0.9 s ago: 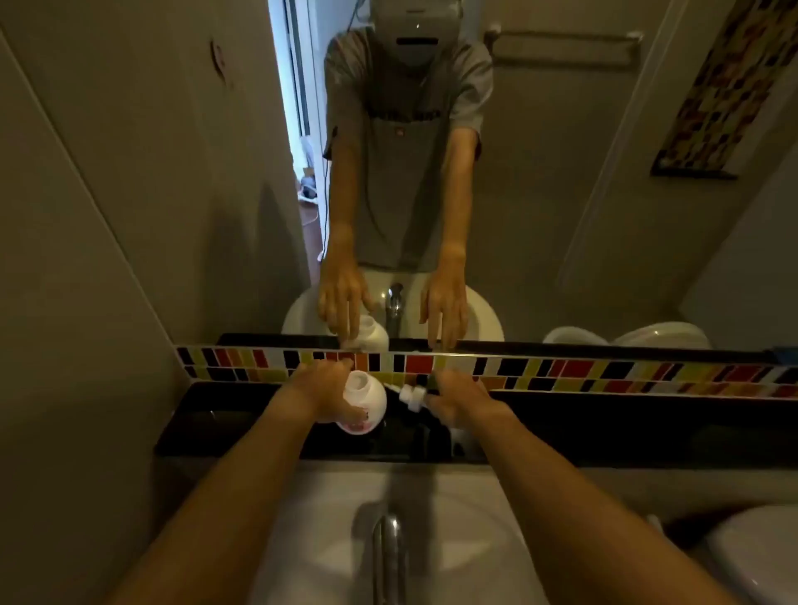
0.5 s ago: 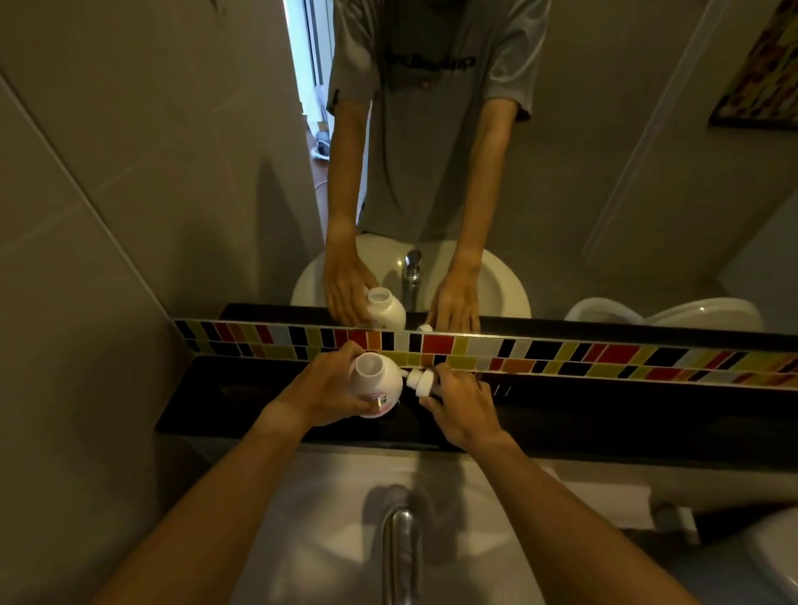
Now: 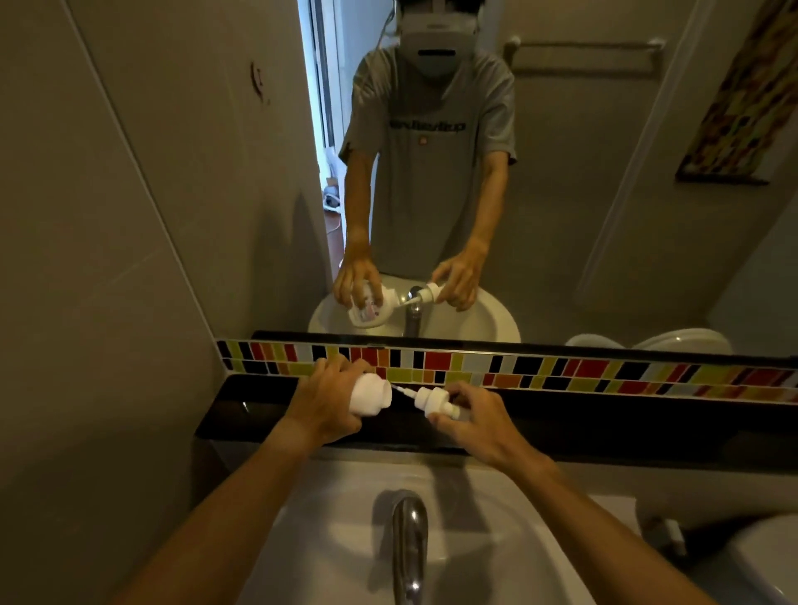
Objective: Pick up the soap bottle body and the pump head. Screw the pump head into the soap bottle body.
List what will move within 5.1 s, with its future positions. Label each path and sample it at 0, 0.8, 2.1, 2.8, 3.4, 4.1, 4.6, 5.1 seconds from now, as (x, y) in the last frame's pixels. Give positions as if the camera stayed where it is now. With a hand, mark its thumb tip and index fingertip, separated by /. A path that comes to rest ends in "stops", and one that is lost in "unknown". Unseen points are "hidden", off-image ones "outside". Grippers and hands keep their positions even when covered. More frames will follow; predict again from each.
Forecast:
white soap bottle body with pink label: (364, 394) (408, 429) (429, 414) (435, 416) (443, 435) (442, 413) (434, 416) (421, 409)
white pump head: (435, 402) (452, 429) (444, 330) (462, 338) (465, 345) (451, 327) (448, 333) (435, 339)
left hand: (365, 421)/(367, 371) (419, 462)/(424, 401) (432, 405)/(433, 372) (453, 410)/(440, 366) (448, 424)/(448, 392) (445, 400)/(441, 372) (436, 401)/(434, 375) (429, 399)/(412, 362)
right hand: (429, 420)/(435, 395) (435, 439)/(445, 427) (441, 367)/(434, 345) (426, 344)/(439, 340) (443, 364)/(438, 353) (455, 351)/(441, 340) (432, 351)/(425, 350) (417, 355)/(418, 357)

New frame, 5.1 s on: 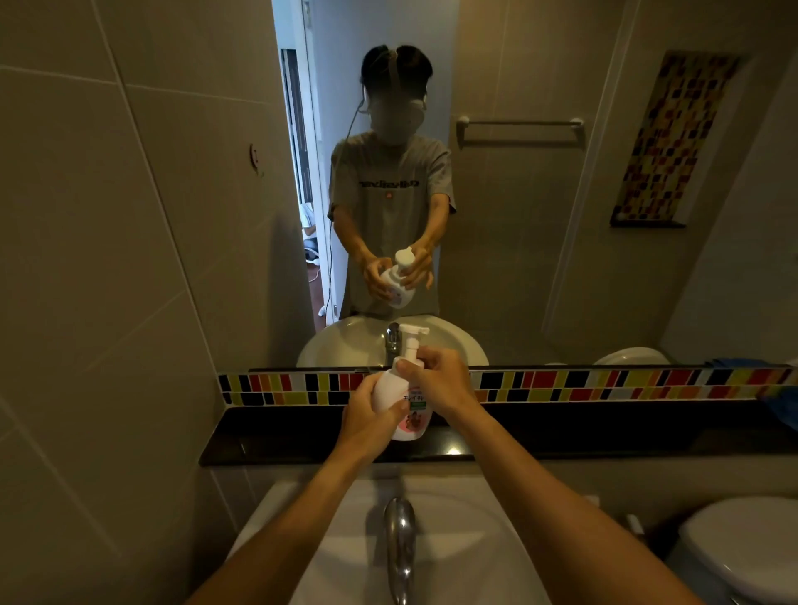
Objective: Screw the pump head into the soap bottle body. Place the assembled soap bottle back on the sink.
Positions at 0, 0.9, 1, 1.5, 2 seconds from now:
left hand: (409, 397)/(394, 370) (410, 393)/(408, 369) (409, 392)/(408, 370) (402, 409)/(401, 387) unknown
right hand: (397, 360)/(398, 364) (424, 313)/(405, 330) (424, 313)/(403, 329) (421, 327)/(401, 343) unknown

